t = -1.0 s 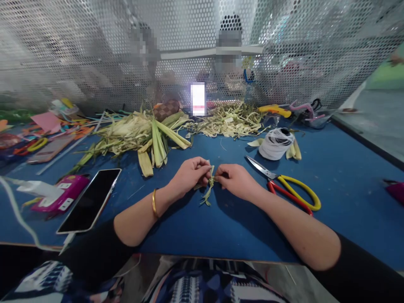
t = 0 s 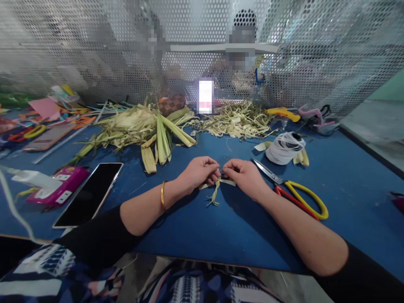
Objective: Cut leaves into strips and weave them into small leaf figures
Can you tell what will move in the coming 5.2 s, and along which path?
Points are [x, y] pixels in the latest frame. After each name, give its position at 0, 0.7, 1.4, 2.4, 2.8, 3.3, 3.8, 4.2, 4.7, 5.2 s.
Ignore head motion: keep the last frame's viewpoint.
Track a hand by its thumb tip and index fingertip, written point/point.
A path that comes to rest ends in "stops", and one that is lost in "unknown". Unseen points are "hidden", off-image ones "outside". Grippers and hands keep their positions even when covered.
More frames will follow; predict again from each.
left hand: [219, 166]/[219, 170] [223, 176]/[223, 176] [220, 171]/[218, 166] [222, 172]/[223, 174] [227, 174]/[223, 178] [223, 171]/[222, 173] [223, 170]/[220, 170] [222, 173]/[220, 171] [214, 171]/[219, 172] [219, 171]/[216, 173]
right hand: [223, 170]/[223, 175] [225, 169]/[225, 174] [226, 169]/[220, 165] [225, 170]/[222, 165] [223, 164]/[221, 159] [226, 173]/[220, 171] [224, 173]/[225, 176] [225, 170]/[223, 166] [227, 174]/[216, 165] [227, 174]/[218, 169]

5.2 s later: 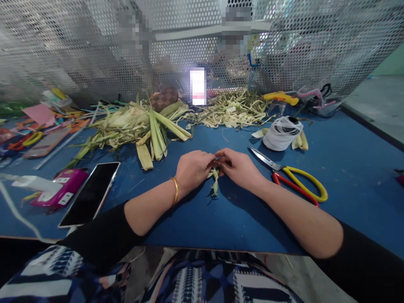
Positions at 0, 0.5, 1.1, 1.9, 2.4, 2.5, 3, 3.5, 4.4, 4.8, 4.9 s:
small woven leaf figure: [215, 175] [216, 173] [214, 171] [214, 170] [213, 172] [214, 172] [213, 169] [213, 171] [222, 157] stops
left hand: [215, 162]/[213, 165] [215, 159]/[218, 161] [213, 158]/[215, 161] [208, 156]/[208, 161] [207, 158]/[207, 162] [210, 157]/[209, 161] [213, 151]/[210, 156] [212, 158]/[211, 162] [218, 153]/[216, 151] [226, 159]/[224, 159] [224, 159]/[223, 161]
right hand: [223, 165]/[213, 160] [217, 163]/[216, 164] [218, 162]/[218, 162] [233, 166]/[232, 171] [219, 161]/[222, 167] [217, 162]/[221, 166] [217, 160]/[222, 166] [219, 164]/[223, 170] [226, 148]/[227, 150] [222, 151]/[223, 153] [224, 149]/[224, 152]

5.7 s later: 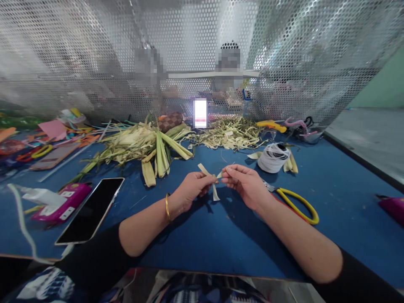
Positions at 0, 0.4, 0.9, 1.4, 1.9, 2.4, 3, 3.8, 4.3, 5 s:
small woven leaf figure: [213, 179] [212, 179] [206, 174] [212, 156] [212, 151] [213, 151] [216, 152] [217, 153] [217, 152] [218, 149]
red and yellow scissors: [280, 195] [280, 195] [274, 196] [267, 184] [245, 164] [250, 164] [246, 169] [244, 172] [248, 166] [251, 163]
left hand: [219, 177]/[212, 186] [219, 180]/[216, 186] [212, 175]/[208, 180] [216, 153]/[212, 156] [215, 147]/[215, 153] [214, 148]/[212, 150] [217, 151]/[214, 153] [219, 152]/[217, 154] [219, 149]/[217, 152] [221, 145]/[217, 149]
right hand: [225, 168]/[225, 171] [224, 169]/[225, 171] [287, 207]/[281, 198] [275, 196]/[264, 175] [238, 163]/[236, 164] [241, 163]/[239, 164] [235, 171]/[234, 172] [231, 169]/[230, 175] [235, 164]/[236, 168] [240, 167]/[237, 162]

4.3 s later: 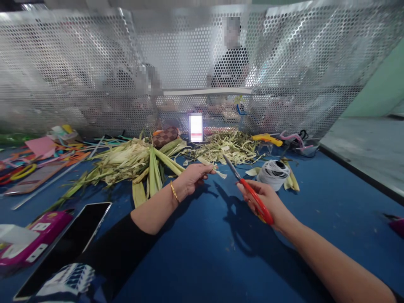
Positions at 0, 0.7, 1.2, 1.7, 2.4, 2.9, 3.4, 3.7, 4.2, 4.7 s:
small woven leaf figure: [214, 170] [215, 168] [215, 171] [216, 173] [216, 175] [214, 168] [205, 161] [209, 164] stops
red and yellow scissors: [248, 189] [252, 185] [252, 190] [251, 191] [251, 192] [256, 183] [251, 191] stops
left hand: [216, 168]/[214, 171] [218, 164]/[214, 168] [219, 168]/[212, 175] [219, 172]/[213, 179] [219, 170]/[216, 177] [215, 162]/[214, 164] [203, 153]/[204, 152] [211, 157]/[210, 156] stops
right hand: [233, 187]/[235, 189] [239, 191]/[236, 183] [241, 199]/[238, 194] [240, 197]/[237, 199] [238, 197]/[239, 199] [243, 189]/[240, 179] [240, 198]/[238, 184] [240, 196]/[239, 182] [239, 195]/[239, 182] [243, 193]/[239, 181]

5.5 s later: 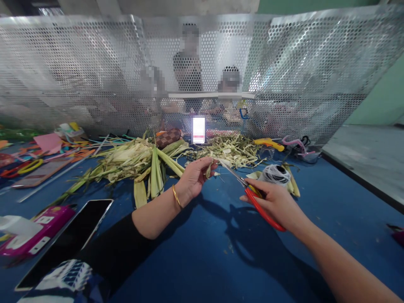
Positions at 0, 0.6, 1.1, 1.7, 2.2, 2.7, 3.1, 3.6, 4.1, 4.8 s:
small woven leaf figure: [210, 167] [212, 168] [226, 178] [213, 191] [207, 192] [215, 194] [214, 192] [214, 193] [214, 192] [215, 198]
red and yellow scissors: [251, 193] [242, 201] [262, 221] stops
left hand: [212, 160]/[213, 159] [213, 160]/[209, 161] [226, 172]/[221, 170] [221, 186]/[215, 190] [209, 176]/[205, 185] [221, 188]/[217, 192] [222, 195]/[216, 201] [224, 197]/[216, 201] [227, 201]/[218, 202] [226, 200]/[223, 210]
right hand: [242, 196]/[240, 185] [242, 204]/[242, 190] [237, 189]/[235, 186] [212, 197]/[217, 207] [209, 205]/[214, 213] [213, 202]/[218, 212] [219, 201]/[223, 210] [216, 205]/[223, 213] [215, 207]/[223, 213] [219, 206]/[223, 211]

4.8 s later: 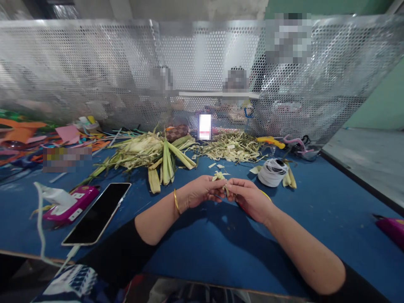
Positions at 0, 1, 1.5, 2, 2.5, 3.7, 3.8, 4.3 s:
small woven leaf figure: [221, 181] [221, 178] [223, 182] [229, 183] [226, 183] [224, 185] stops
left hand: [231, 182]/[228, 192] [228, 181]/[223, 182] [224, 184]/[223, 186] [231, 184]/[230, 180] [231, 182]/[228, 184] [232, 182]/[228, 187] stops
right hand: [225, 186]/[227, 192] [225, 182]/[228, 190] [230, 185]/[222, 183] [230, 178]/[233, 185] [233, 178]/[233, 182] [232, 177]/[230, 178] stops

